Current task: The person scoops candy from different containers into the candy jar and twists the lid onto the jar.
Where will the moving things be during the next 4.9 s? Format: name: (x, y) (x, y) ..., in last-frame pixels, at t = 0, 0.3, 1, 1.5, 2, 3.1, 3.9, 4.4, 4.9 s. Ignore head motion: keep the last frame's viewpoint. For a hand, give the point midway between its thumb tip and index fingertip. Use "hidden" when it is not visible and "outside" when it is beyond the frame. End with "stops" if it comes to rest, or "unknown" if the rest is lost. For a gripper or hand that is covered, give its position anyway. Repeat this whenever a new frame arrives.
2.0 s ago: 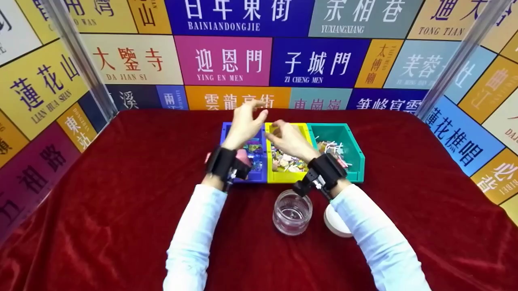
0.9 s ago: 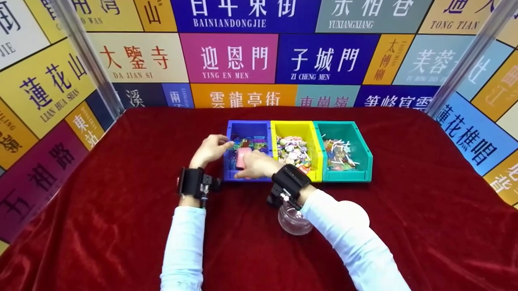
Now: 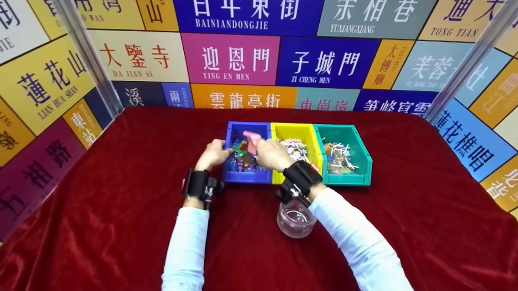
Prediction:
pink plastic scoop: (253, 141) (253, 142) (251, 144) (250, 152) (250, 150) (252, 140) (270, 134) (288, 141) (308, 159)
scoopful of shiny colorful candies: hidden hidden hidden hidden (241, 148) (244, 138) (262, 131) (273, 136) (294, 157)
left hand: (237, 146) (238, 146) (237, 147) (237, 149) (237, 148) (236, 149) (232, 134) (239, 133) (265, 142)
right hand: (258, 141) (260, 142) (263, 145) (266, 153) (261, 148) (264, 143) (290, 138) (309, 144) (334, 160)

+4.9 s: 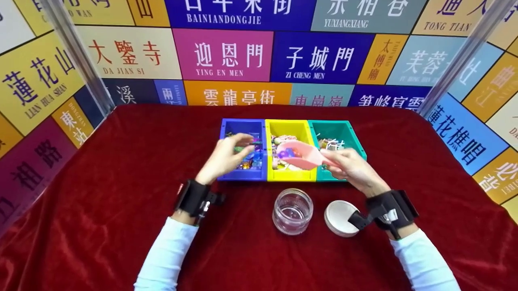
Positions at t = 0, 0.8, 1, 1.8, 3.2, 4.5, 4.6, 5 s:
pink plastic scoop: (302, 155) (314, 182) (315, 184) (315, 188) (315, 192) (319, 147) (317, 150) (312, 152)
scoopful of shiny colorful candies: (289, 154) (304, 185) (304, 188) (305, 194) (293, 218) stops
left hand: (259, 139) (294, 187) (296, 196) (297, 204) (297, 204) (292, 198) (289, 191) (257, 146)
right hand: (329, 157) (342, 176) (343, 178) (339, 183) (338, 185) (339, 156) (338, 158) (329, 154)

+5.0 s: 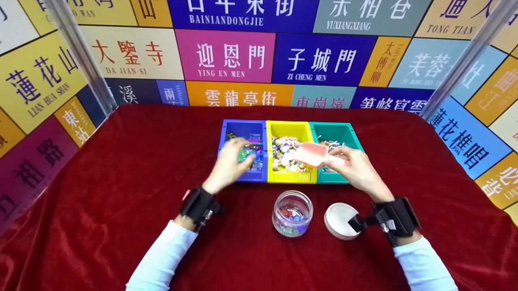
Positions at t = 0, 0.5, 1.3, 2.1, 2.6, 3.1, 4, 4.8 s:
pink plastic scoop: (312, 154) (304, 159) (299, 155) (297, 157) (292, 153) (289, 151) stops
left hand: (258, 147) (232, 138) (230, 144) stops
right hand: (329, 156) (318, 157) (309, 154) (314, 153) (305, 154) (299, 155) stops

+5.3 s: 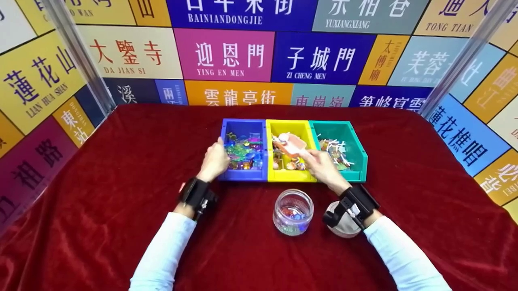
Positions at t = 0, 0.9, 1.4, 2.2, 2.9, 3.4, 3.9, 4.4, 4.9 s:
pink plastic scoop: (293, 145) (307, 157) (311, 177) (316, 190) (317, 191) (317, 195) (317, 196) (317, 194) (320, 180)
scoopful of white-wrapped lollipops: (283, 139) (294, 149) (295, 173) (299, 193) (300, 194) (301, 197) (288, 216) stops
left hand: (228, 143) (251, 133) (284, 158) (301, 201) (299, 204) (299, 204) (298, 203) (298, 203) (294, 191)
right hand: (304, 151) (327, 162) (336, 177) (339, 188) (341, 189) (341, 193) (340, 197) (342, 193) (344, 180)

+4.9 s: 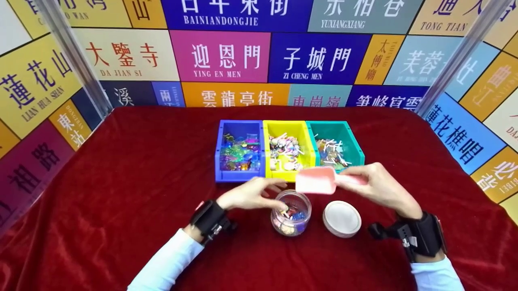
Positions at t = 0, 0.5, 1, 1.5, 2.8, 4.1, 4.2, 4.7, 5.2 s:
pink plastic scoop: (317, 180) (336, 156) (345, 157) (342, 158) (330, 153) (332, 145) (333, 145) (339, 148) (337, 152)
left hand: (292, 192) (258, 158) (233, 145) (226, 143) (226, 143) (226, 143) (226, 143) (233, 137) (261, 148)
right hand: (341, 180) (355, 159) (361, 157) (358, 156) (339, 156) (344, 152) (345, 152) (354, 157) (356, 161)

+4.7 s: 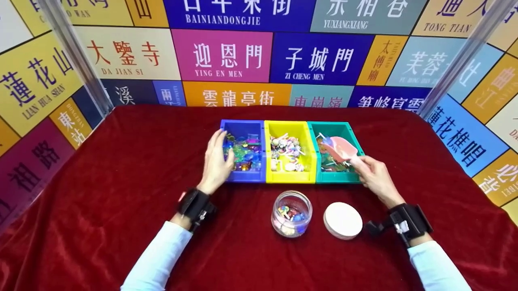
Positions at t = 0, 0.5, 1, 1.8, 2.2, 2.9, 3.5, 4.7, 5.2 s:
pink plastic scoop: (341, 150) (339, 154) (325, 174) (311, 199) (311, 199) (312, 197) (315, 196) (306, 158) (296, 158)
scoopful of colorful lollipops: (330, 144) (327, 150) (313, 174) (301, 207) (301, 208) (295, 213) (293, 221) stops
left hand: (234, 137) (262, 148) (287, 174) (294, 206) (294, 205) (294, 205) (294, 205) (238, 143) (225, 148)
right hand: (356, 158) (358, 163) (349, 176) (335, 194) (334, 194) (335, 194) (336, 194) (323, 161) (312, 155)

